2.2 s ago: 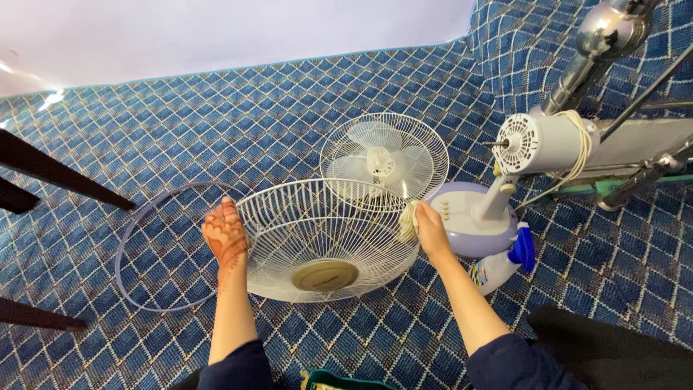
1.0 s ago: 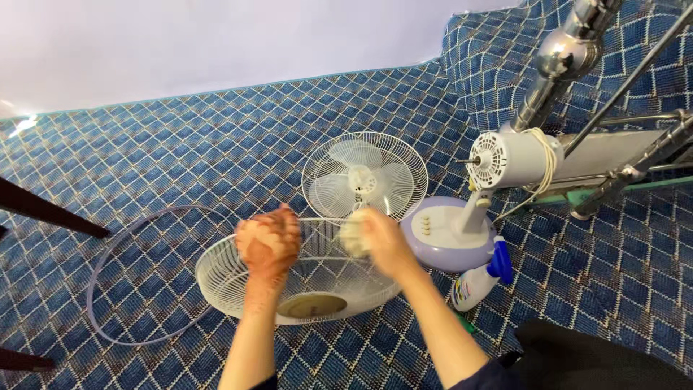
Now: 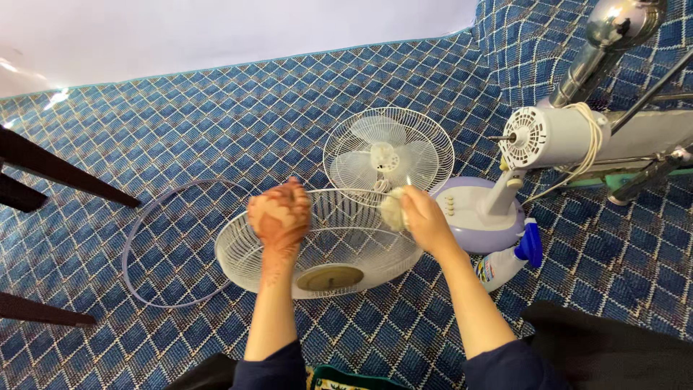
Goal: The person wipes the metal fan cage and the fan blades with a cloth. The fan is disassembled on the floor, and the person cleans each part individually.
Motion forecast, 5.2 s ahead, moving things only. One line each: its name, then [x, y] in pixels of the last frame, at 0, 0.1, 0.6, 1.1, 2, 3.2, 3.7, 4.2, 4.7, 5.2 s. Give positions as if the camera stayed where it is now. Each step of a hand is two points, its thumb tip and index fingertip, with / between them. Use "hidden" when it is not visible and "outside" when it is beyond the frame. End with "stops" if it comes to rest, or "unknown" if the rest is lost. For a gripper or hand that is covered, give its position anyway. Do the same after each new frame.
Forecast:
white wire fan cage with beige centre cap: [322, 247] [319, 245] [331, 253] [324, 247] [359, 236] [363, 244] [358, 258] [334, 250] [321, 257] [327, 253]
pale yellow cloth: [394, 209] [407, 222] [352, 205] [416, 233] [387, 195] [427, 179] [352, 189] [430, 208] [334, 230] [351, 239]
left hand: [295, 177]/[297, 204] [277, 177]/[284, 202] [331, 189]/[327, 207] [276, 181]/[283, 200] [316, 186]/[321, 204] [258, 234]/[270, 235] [346, 192]/[339, 199] [296, 191]/[291, 209] [261, 196]/[270, 210] [274, 185]/[285, 199]
right hand: [405, 199]/[400, 198] [417, 208]/[411, 209] [362, 200]/[360, 195] [431, 215]/[426, 209] [394, 193]/[392, 188] [439, 169]/[433, 174] [354, 187]/[357, 181] [442, 208]/[435, 208] [326, 259]/[329, 233] [346, 272]/[349, 247]

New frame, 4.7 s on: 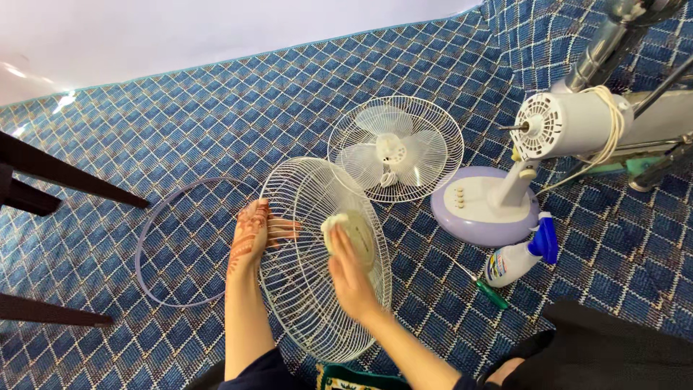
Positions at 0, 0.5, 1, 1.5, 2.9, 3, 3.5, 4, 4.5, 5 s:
white wire fan cage with beige centre cap: [327, 258] [333, 254] [339, 253] [343, 255] [335, 261] [335, 260] [343, 259] [358, 266] [341, 265] [350, 269]
pale yellow cloth: [340, 230] [358, 238] [388, 254] [403, 251] [362, 231] [370, 211] [385, 265] [351, 212] [373, 254] [369, 234]
left hand: [263, 197]/[273, 211] [275, 185]/[288, 199] [291, 183]/[301, 198] [293, 186]/[304, 202] [285, 194]/[297, 211] [288, 194]/[298, 212] [291, 198]/[301, 190] [332, 209]/[336, 206] [285, 201]/[310, 210] [288, 206]/[324, 205]
right hand: [333, 259]/[335, 233] [353, 272]/[357, 246] [394, 260]/[385, 257] [412, 247]/[400, 232] [350, 268]/[355, 233] [359, 232]/[368, 207] [379, 277]/[386, 259] [350, 230]/[359, 192] [374, 262]/[372, 246] [367, 233]/[362, 214]

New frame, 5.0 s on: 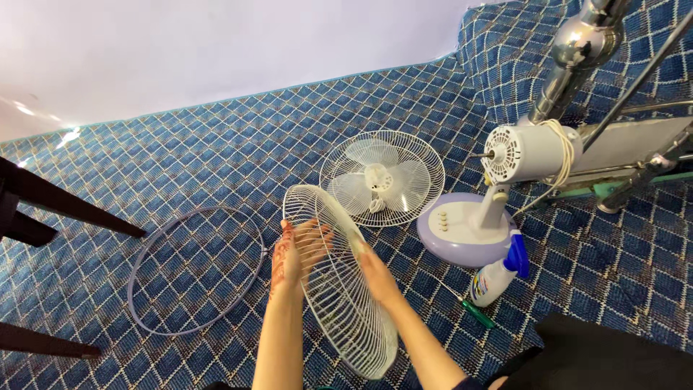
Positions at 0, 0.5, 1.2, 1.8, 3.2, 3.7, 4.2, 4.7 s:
white wire fan cage with beige centre cap: [341, 278] [344, 262] [336, 252] [337, 262] [327, 287] [343, 254] [343, 266] [332, 266]
pale yellow cloth: [358, 246] [351, 230] [358, 234] [348, 232] [345, 249] [320, 242] [364, 240] [365, 254]
left hand: [283, 220]/[317, 219] [306, 239]/[332, 232] [315, 256]/[331, 243] [300, 241]/[325, 240] [268, 244]/[294, 228] [303, 239]/[331, 229] [310, 240]/[332, 241] [290, 247]/[317, 227]
right hand: [356, 245]/[352, 228] [355, 241]/[349, 221] [358, 234]/[352, 226] [349, 246]/[345, 230] [347, 254]/[352, 238] [320, 274]/[323, 238] [360, 256]/[370, 230] [366, 249]/[360, 240]

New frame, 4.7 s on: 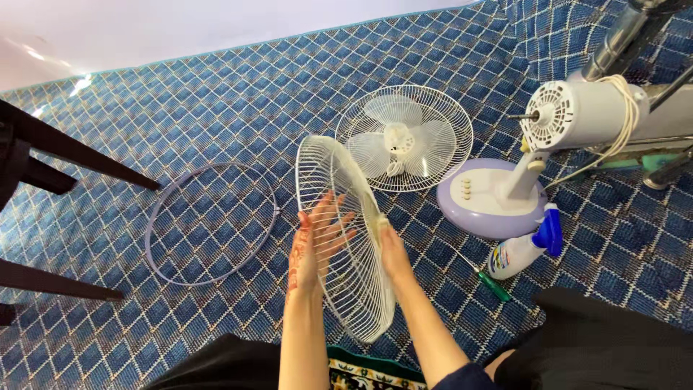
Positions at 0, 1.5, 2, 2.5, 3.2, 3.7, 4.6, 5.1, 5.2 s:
white wire fan cage with beige centre cap: [346, 236] [339, 232] [364, 228] [372, 252] [313, 260] [322, 192] [397, 182] [417, 185] [409, 187]
pale yellow cloth: [381, 225] [322, 224] [444, 257] [440, 251] [292, 302] [390, 202] [386, 189] [396, 188] [406, 173]
left hand: [304, 214]/[332, 195] [291, 214]/[321, 213] [317, 239]/[318, 211] [351, 211]/[290, 214] [259, 245]/[257, 256] [237, 266]/[271, 241] [292, 254]/[319, 226] [296, 252]/[327, 224] [293, 255]/[324, 222]
right hand: [382, 221]/[377, 211] [342, 254]/[322, 234] [457, 250]/[453, 243] [455, 211]/[442, 225] [286, 281]/[296, 298] [407, 203]/[389, 191] [407, 212]/[374, 201] [407, 193]/[399, 182] [422, 180]/[416, 173]

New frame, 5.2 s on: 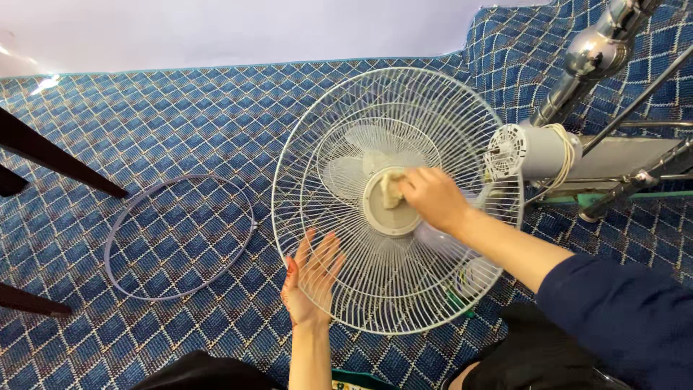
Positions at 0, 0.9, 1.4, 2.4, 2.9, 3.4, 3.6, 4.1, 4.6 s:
white wire fan cage with beige centre cap: [396, 200] [407, 200] [400, 194] [410, 179] [358, 179] [335, 215] [340, 250] [343, 268] [349, 281]
pale yellow cloth: [392, 188] [400, 184] [408, 184] [352, 235] [365, 286] [409, 236] [404, 250] [398, 303] [399, 278]
left hand: [285, 258]/[313, 230] [294, 259]/[319, 233] [288, 256]/[312, 230] [302, 258]/[326, 229] [256, 271]/[279, 238] [233, 271]/[256, 253] [252, 286]/[272, 276] [268, 311]/[286, 303] [312, 297]/[271, 283]
right hand: [405, 196]/[401, 189] [408, 191]/[410, 181] [427, 193]/[422, 194] [360, 253]/[348, 245] [369, 299]/[362, 287] [415, 243]/[409, 232] [412, 256]/[404, 247] [397, 298]/[393, 291] [395, 295]/[396, 284]

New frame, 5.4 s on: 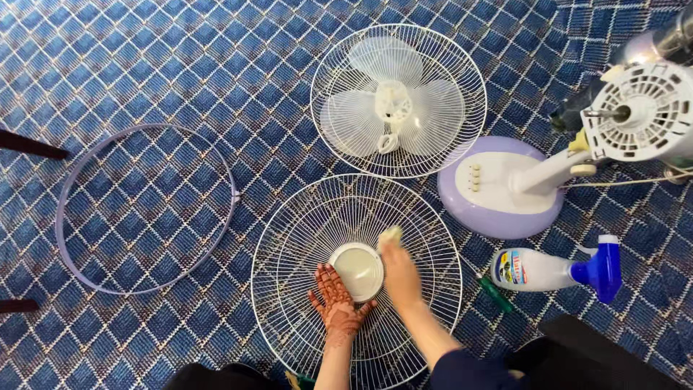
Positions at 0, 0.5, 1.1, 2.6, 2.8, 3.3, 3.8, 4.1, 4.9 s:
pale yellow cloth: [390, 236] [415, 213] [435, 232] [366, 258] [370, 255] [355, 290] [362, 257] stops
left hand: [379, 304]/[326, 270] [369, 315]/[336, 259] [375, 315]/[346, 252] [370, 290]/[343, 248] [375, 305]/[336, 261] [357, 289]/[330, 260] [341, 253]/[349, 247] [348, 262]/[342, 250] [340, 258]/[338, 249]
right hand: [390, 262]/[383, 240] [412, 237]/[407, 212] [426, 258]/[431, 227] [366, 284]/[354, 263] [372, 280]/[365, 253] [351, 296]/[353, 284] [383, 245]/[370, 243] [391, 246]/[387, 242] [373, 257]/[374, 238]

